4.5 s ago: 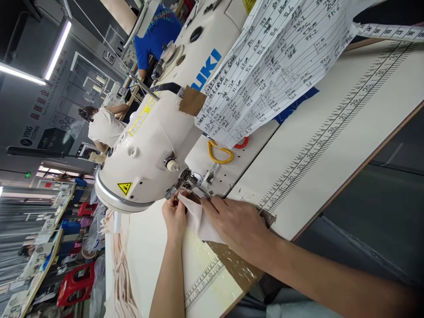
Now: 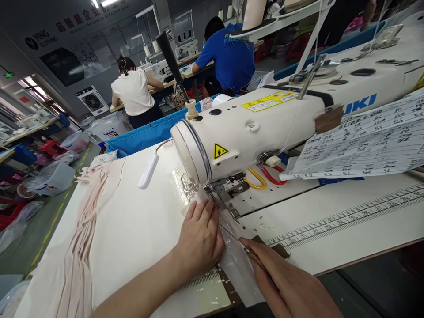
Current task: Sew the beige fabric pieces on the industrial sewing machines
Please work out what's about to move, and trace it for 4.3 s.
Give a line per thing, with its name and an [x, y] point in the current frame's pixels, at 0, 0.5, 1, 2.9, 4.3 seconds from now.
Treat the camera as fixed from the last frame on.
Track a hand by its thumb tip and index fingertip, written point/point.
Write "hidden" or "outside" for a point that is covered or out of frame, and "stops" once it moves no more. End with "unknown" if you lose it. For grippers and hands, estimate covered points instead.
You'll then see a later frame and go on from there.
pale beige fabric piece: [235, 256] [222, 235] [223, 234] [188, 185] [180, 173]
wooden-handled awl: [250, 254] [238, 238] [243, 246] [256, 245] [290, 286]
left hand: [218, 228]/[220, 207] [206, 213]/[210, 197] [215, 225]/[218, 207] [216, 219]/[213, 200] [197, 203]/[201, 194]
right hand: [258, 262]/[240, 240] [247, 246]/[232, 234] [253, 254]/[236, 240] [258, 260]/[244, 235] [286, 296]/[270, 269]

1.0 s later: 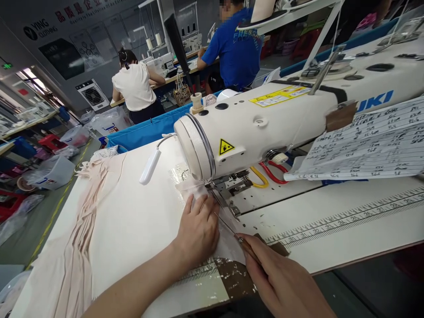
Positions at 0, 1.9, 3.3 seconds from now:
pale beige fabric piece: [224, 231] [189, 182] [182, 170]
wooden-handled awl: [244, 244] [257, 243] [290, 283]
left hand: [216, 222]/[219, 205] [216, 217]/[214, 198] [197, 200]/[202, 191]
right hand: [253, 252]/[236, 237] [259, 258]/[245, 232] [286, 294]/[270, 267]

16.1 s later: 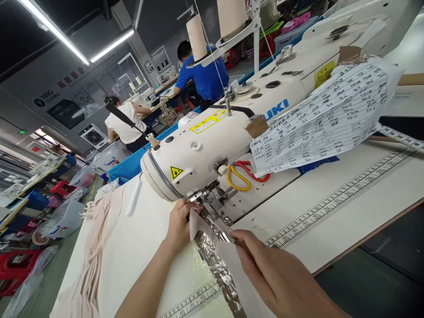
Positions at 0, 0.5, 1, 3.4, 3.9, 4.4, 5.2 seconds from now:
pale beige fabric piece: [229, 258] [218, 248] [218, 249] [255, 279] [249, 284] [240, 280] [227, 270]
wooden-handled awl: [235, 241] [216, 225] [214, 223] hidden hidden [254, 270] [239, 248]
left hand: [197, 209]/[200, 211] [197, 208]/[199, 212] [196, 210]/[199, 208] [198, 228]/[206, 213] [194, 224]/[208, 214] stops
right hand: [244, 246]/[230, 240] [228, 229]/[215, 219] [229, 229]/[214, 219] unknown

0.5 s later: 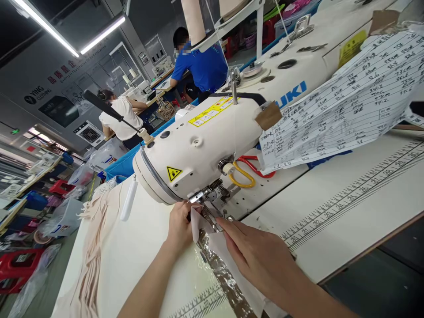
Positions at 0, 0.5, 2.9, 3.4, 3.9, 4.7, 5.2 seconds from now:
pale beige fabric piece: [222, 252] [222, 252] [263, 286] [258, 293] [248, 290] [232, 277] [226, 269]
wooden-handled awl: [219, 227] [216, 224] hidden hidden [264, 279] [245, 253] [237, 245]
left hand: [198, 208]/[200, 212] [197, 209]/[200, 208] [199, 229]/[207, 213] [195, 226]/[209, 215] [194, 224]/[208, 216] [195, 224]/[205, 213] [198, 224]/[205, 210]

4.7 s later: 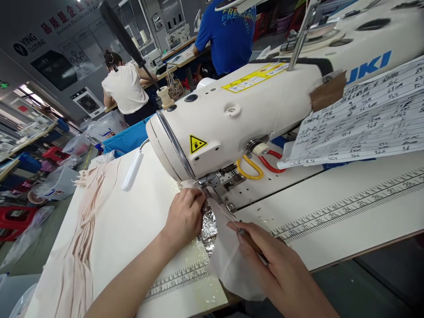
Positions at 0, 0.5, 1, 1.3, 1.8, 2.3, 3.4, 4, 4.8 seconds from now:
pale beige fabric piece: [229, 256] [222, 249] [210, 257] [206, 252] [208, 224] [207, 223] [208, 223] [207, 224] [216, 241]
wooden-handled awl: [246, 238] [238, 229] [215, 242] [235, 286] [222, 208] [222, 206] [221, 206] [218, 204] [239, 230]
left hand: [196, 205]/[208, 196] [199, 205]/[207, 193] [204, 199]/[201, 197] [198, 190]/[200, 193] [196, 187]/[200, 193] [196, 187]/[199, 193] [195, 189]/[196, 193] [192, 193]/[197, 187] [192, 199]/[207, 195]
right hand: [243, 236]/[229, 227] [233, 229]/[222, 221] [201, 243]/[193, 234] [233, 281]/[212, 262] [232, 215]/[221, 206] [232, 211]/[220, 204] [233, 212]/[221, 202] [232, 212]/[220, 200] [248, 236]/[235, 226]

